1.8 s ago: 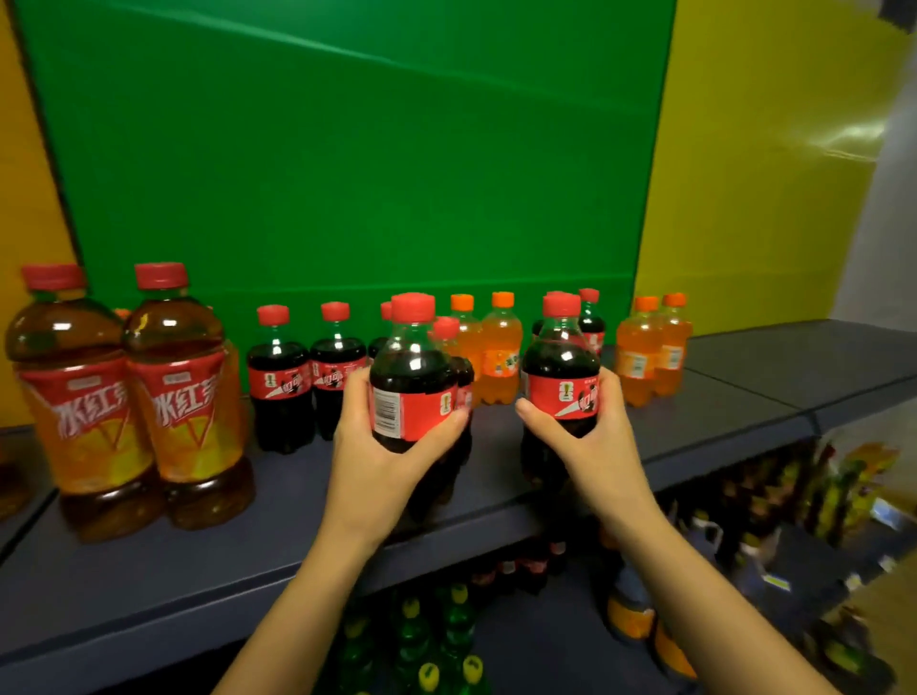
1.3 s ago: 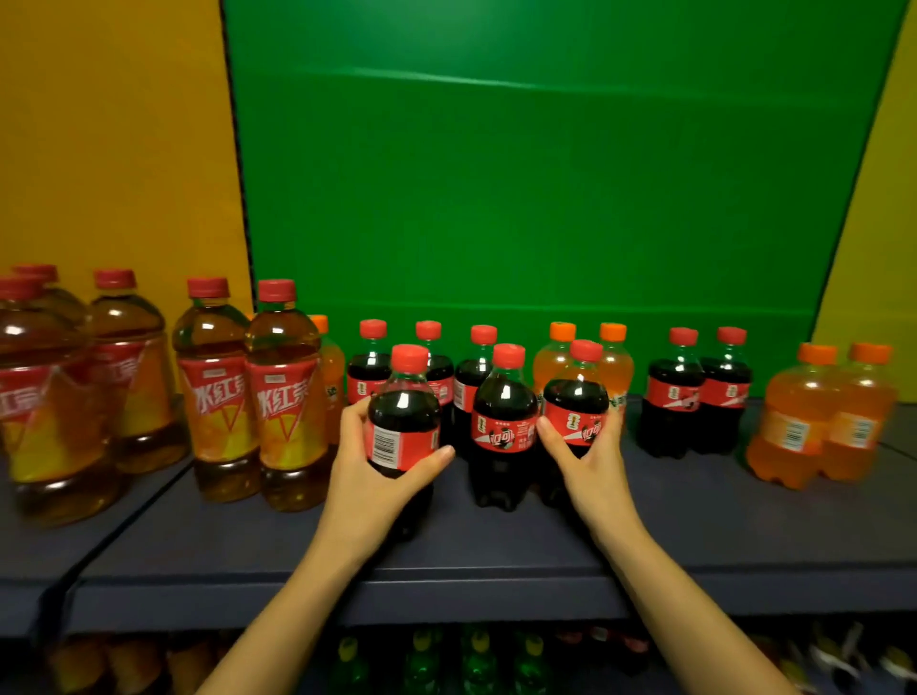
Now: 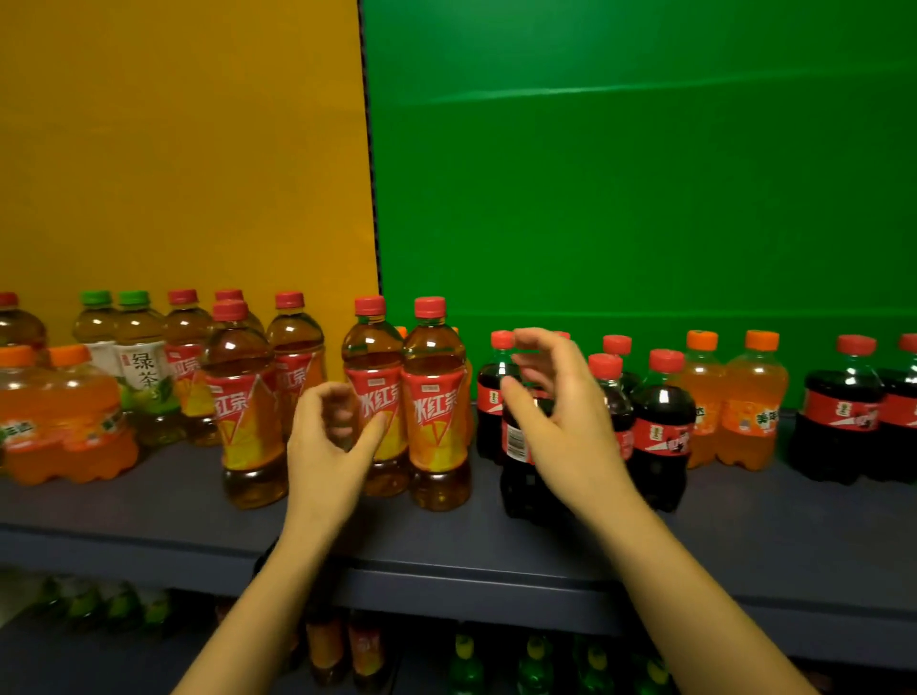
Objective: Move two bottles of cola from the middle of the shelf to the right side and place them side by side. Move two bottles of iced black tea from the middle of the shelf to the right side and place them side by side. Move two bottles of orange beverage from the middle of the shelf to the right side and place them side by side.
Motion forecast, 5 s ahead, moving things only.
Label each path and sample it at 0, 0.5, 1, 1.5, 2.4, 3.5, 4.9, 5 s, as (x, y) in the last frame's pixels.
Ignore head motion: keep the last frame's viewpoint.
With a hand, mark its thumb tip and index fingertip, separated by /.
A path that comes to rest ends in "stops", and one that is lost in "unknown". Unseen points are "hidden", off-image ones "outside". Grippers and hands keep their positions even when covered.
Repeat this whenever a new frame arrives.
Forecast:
red-capped iced black tea bottle: (375, 394) (378, 396) (343, 425) (105, 446) (77, 409) (64, 390) stops
red-capped iced black tea bottle: (436, 404) (435, 401) (426, 422) (239, 440) (142, 412) (180, 394) stops
orange soda bottle: (21, 418) (21, 418) (21, 418) (21, 418) (21, 418) (21, 418) outside outside
orange soda bottle: (86, 416) (86, 416) (86, 416) (86, 416) (86, 416) (86, 416) outside (18, 512)
left hand: (385, 413)/(361, 389) (407, 423)/(385, 377) (385, 450)/(356, 395) (166, 468)/(137, 401) (129, 445)/(111, 397) outside outside outside
right hand: (501, 376)/(502, 331) (388, 414)/(451, 362) (378, 430)/(434, 386) (177, 452)/(254, 385) (101, 417)/(185, 368) (29, 439)/(54, 403) outside/(44, 443) outside/(65, 463)

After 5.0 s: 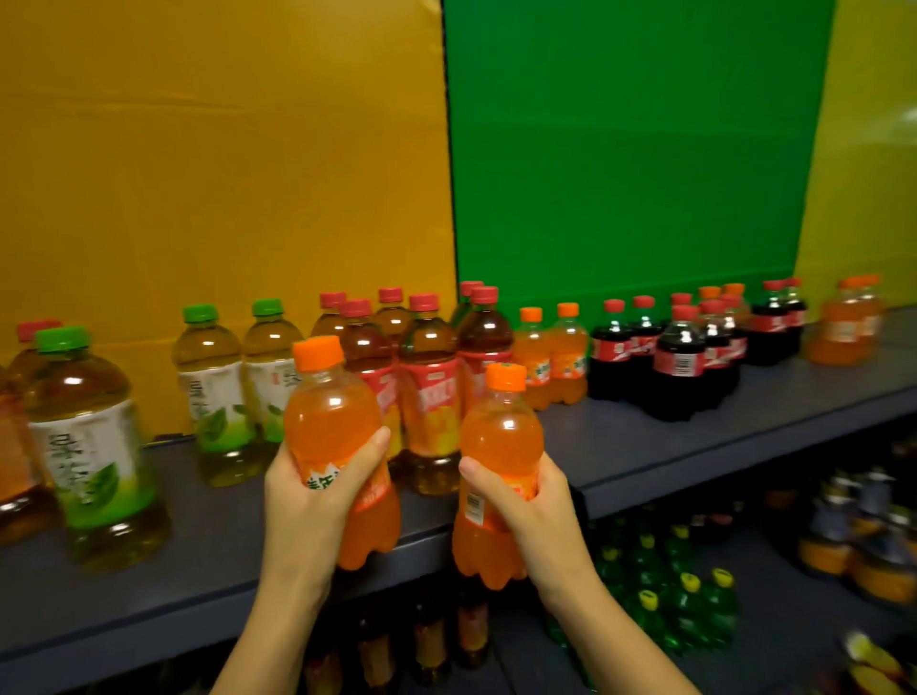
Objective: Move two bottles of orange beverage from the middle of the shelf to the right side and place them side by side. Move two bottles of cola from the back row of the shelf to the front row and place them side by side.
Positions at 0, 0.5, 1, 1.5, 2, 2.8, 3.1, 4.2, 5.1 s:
orange soda bottle: (338, 451) (796, 449) outside (911, 334) (900, 323) (859, 327) stops
orange soda bottle: (499, 473) outside outside outside outside (884, 322) (897, 320) stops
small cola bottle: (767, 322) (767, 322) (767, 322) (767, 322) (767, 322) (767, 322) (767, 322) (762, 319) (810, 256)
small cola bottle: (792, 317) (792, 317) (792, 317) (792, 317) (792, 317) (792, 317) (792, 317) (784, 315) (828, 224)
left hand: (388, 447)/(360, 412) (876, 453)/(795, 420) outside outside/(905, 312) outside/(890, 307) (907, 324)/(833, 320) (913, 327)/(861, 326) (781, 324)/(747, 302) (832, 256)/(802, 246)
right hand: (463, 472)/(467, 437) outside outside outside outside/(914, 304) (878, 324)/(873, 309) outside (815, 309)/(766, 312) (828, 224)/(819, 212)

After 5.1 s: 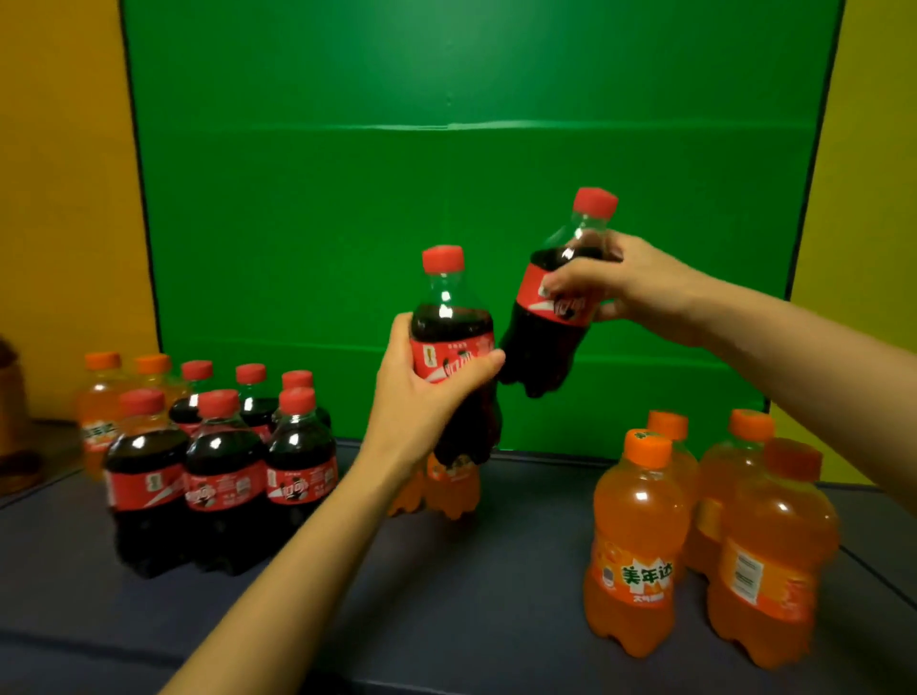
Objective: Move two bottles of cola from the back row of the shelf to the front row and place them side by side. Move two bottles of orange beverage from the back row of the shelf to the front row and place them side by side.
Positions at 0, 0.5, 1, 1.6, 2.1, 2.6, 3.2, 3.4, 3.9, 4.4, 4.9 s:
small cola bottle: (453, 354) (58, 420) outside (14, 464) (26, 472) stops
small cola bottle: (559, 294) (237, 415) (19, 485) (39, 476) stops
orange soda bottle: (102, 413) (102, 413) (102, 413) (102, 413) (102, 413) (100, 386) (86, 376) (57, 337) outside (269, 372) (444, 478)
orange soda bottle: (158, 381) (158, 381) (158, 381) (158, 381) (158, 381) (148, 402) (130, 384) (121, 324) (25, 262) (312, 401) (494, 503)
left hand: (502, 362)/(460, 330) (119, 424)/(74, 357) outside outside/(18, 425) outside/(38, 359) (87, 407)/(141, 389) (111, 403)/(104, 372) (82, 338)/(83, 315) (11, 230)/outside (288, 380)/(284, 344) (479, 491)/(453, 440)
right hand: (537, 293)/(543, 267) (175, 381)/(236, 366) outside/(8, 436) outside/(58, 414) (56, 332)/(101, 308) (149, 396)/(192, 381) (128, 381)/(153, 365) (111, 310)/(137, 303) (29, 201)/(72, 198) (339, 333)/(353, 316) (478, 451)/(520, 426)

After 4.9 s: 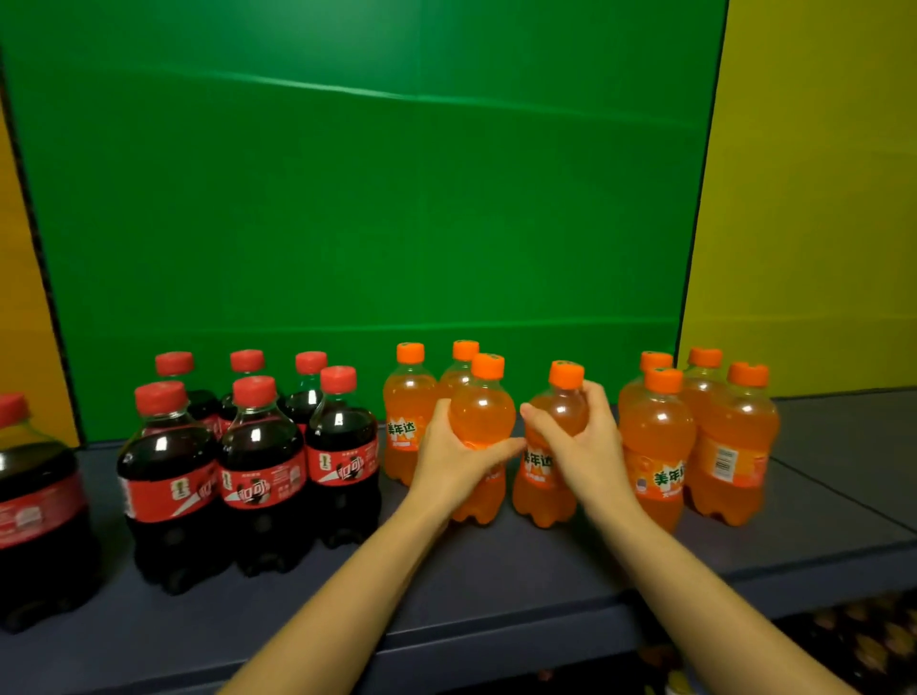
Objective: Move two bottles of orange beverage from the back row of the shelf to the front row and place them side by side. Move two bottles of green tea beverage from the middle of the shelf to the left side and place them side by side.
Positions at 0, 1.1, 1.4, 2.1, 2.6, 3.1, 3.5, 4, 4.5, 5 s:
left hand: (523, 440)/(484, 401) (218, 504)/(195, 473) outside unknown
right hand: (520, 405)/(549, 379) (411, 459)/(393, 435) (82, 586)/(79, 557) outside outside outside outside outside outside outside

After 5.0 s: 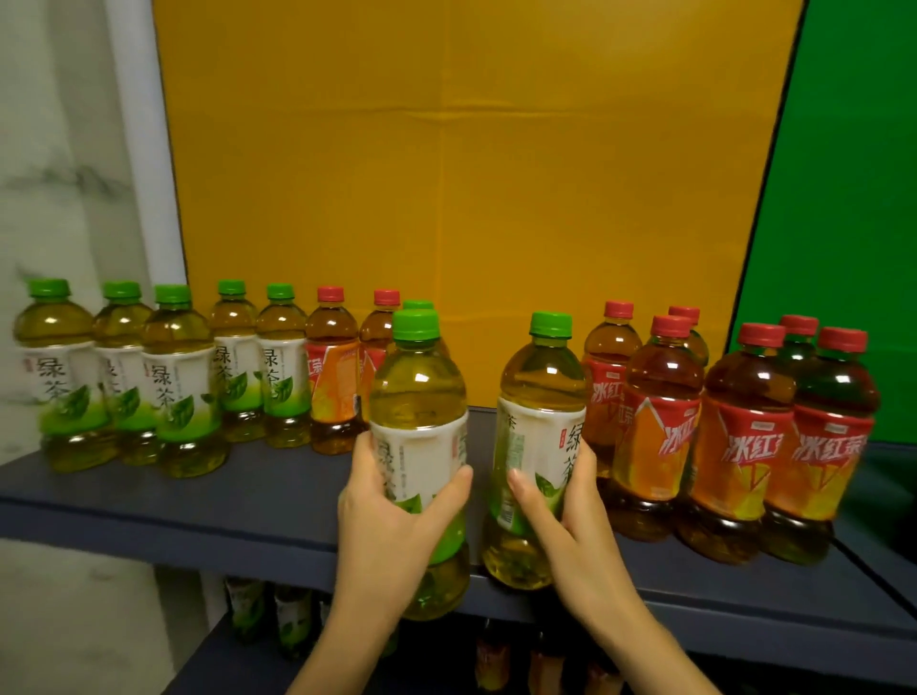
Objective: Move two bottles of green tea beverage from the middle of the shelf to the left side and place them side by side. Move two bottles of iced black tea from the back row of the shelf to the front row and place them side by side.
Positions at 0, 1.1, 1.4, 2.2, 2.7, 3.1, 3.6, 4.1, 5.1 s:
green tea bottle: (420, 461) (215, 390) (226, 390) stops
green tea bottle: (536, 450) (308, 398) stops
red-capped iced black tea bottle: (334, 370) (334, 370) (334, 370) (334, 370) (342, 321) (338, 317) (415, 229) (543, 260) (557, 407)
red-capped iced black tea bottle: (380, 344) (380, 344) (380, 344) (380, 344) (374, 369) (431, 318) (509, 249) (651, 290) (616, 441)
left hand: (472, 476)/(425, 428) (264, 404)/(232, 368) (270, 413)/(223, 356) (319, 249)/(318, 231) (327, 331)/(352, 314) (331, 324)/(350, 300) (446, 207)/(442, 166) (587, 200)/(565, 175) (590, 366)/(572, 327)
right hand: (512, 474)/(539, 413) (273, 414)/(323, 373) (260, 416)/(326, 365) (421, 259)/(412, 250) (368, 359)/(371, 320) unknown

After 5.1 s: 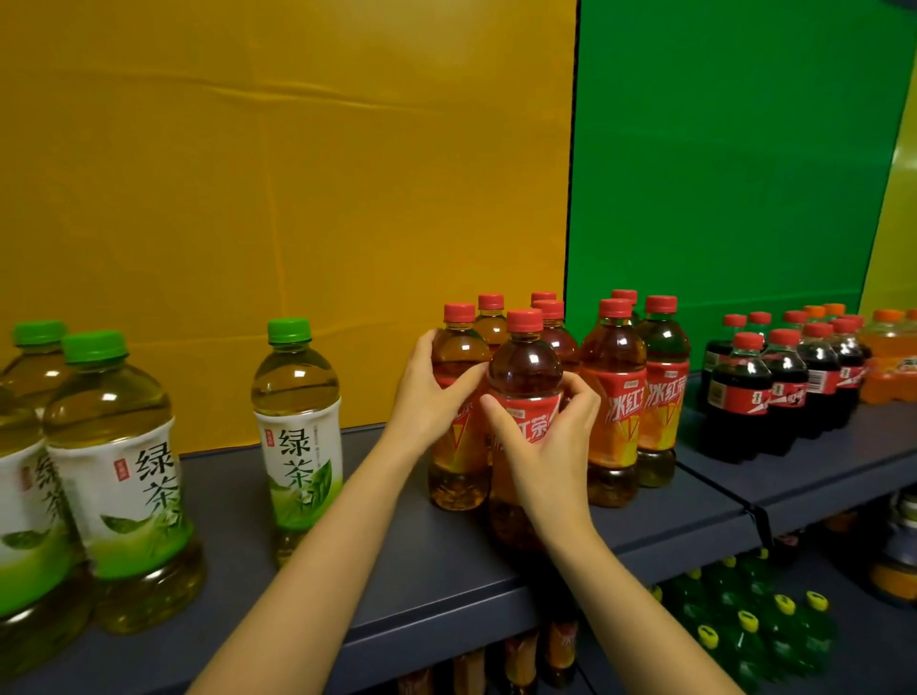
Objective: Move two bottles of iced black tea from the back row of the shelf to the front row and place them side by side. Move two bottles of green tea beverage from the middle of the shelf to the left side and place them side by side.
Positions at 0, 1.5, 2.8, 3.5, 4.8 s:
green tea bottle: (26, 530) (26, 530) (26, 530) outside (283, 432)
green tea bottle: (122, 480) (144, 465) (205, 414) stops
green tea bottle: (298, 441) (287, 440) (89, 407) stops
left hand: (486, 360)/(457, 324) (200, 513)/(102, 479) (196, 517)/(181, 481) outside outside
right hand: (482, 400)/(550, 366) (276, 486)/(309, 420) (247, 445)/(263, 387) outside/(43, 478) (270, 483)/(284, 419)

